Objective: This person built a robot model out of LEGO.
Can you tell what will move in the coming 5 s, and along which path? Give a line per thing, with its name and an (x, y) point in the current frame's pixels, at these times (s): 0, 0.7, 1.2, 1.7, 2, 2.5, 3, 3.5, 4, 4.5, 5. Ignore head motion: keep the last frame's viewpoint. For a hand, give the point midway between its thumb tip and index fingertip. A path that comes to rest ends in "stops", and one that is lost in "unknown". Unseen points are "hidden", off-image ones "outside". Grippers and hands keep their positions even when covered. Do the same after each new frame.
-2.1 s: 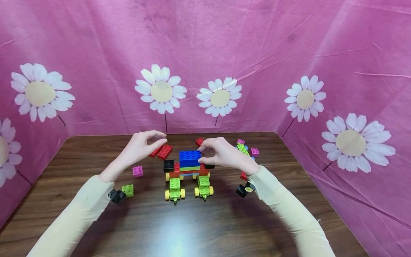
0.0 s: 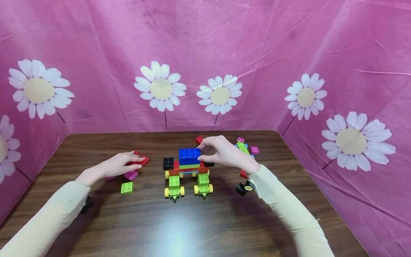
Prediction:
red 2x4 LEGO brick: (140, 162) (142, 164) (144, 162) (149, 149) (156, 147) (168, 147) (172, 150) (173, 150) (175, 150) (178, 150) (179, 150)
left hand: (144, 166) (147, 168) (148, 164) (154, 150) (163, 149) (175, 149) (179, 153) (181, 153) (183, 153) (186, 153) (187, 152)

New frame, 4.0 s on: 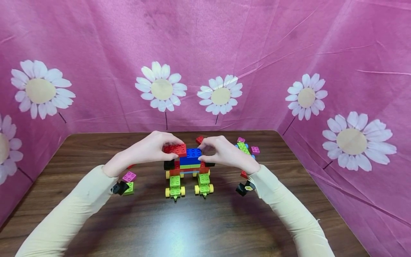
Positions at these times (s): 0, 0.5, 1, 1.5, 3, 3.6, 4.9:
right hand: (202, 157) (202, 157) (202, 157) (202, 157) (202, 157) (202, 157) (213, 142)

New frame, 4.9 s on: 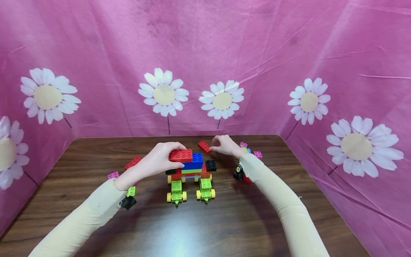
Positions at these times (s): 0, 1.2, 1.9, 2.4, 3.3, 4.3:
right hand: (215, 146) (215, 151) (213, 144) (209, 153) (200, 156) (201, 158)

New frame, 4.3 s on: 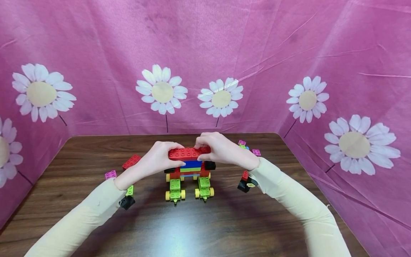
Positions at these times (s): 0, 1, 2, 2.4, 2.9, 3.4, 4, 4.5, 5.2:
red 2x4 LEGO brick: (132, 162) (132, 162) (132, 162) (132, 162) (132, 162) (132, 163) (135, 157) (149, 140) (181, 140)
left hand: (188, 159) (188, 159) (184, 155) (150, 142) (134, 159) (135, 164) (137, 156) (153, 141) (186, 140)

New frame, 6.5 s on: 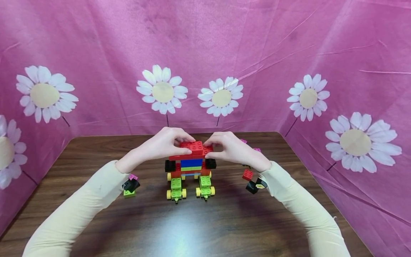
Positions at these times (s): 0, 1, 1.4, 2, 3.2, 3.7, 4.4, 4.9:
left hand: (196, 149) (194, 149) (195, 149) (195, 149) (185, 148) stops

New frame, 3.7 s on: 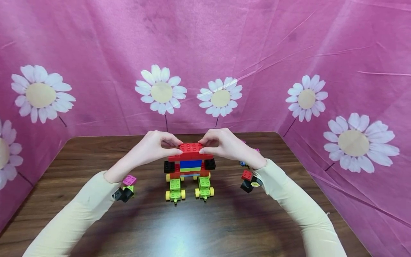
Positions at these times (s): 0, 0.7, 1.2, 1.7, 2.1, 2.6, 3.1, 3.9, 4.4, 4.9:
left hand: (185, 150) (184, 150) (184, 150) (184, 151) (184, 150) (183, 151) (183, 150) (180, 150) (148, 157) (133, 178)

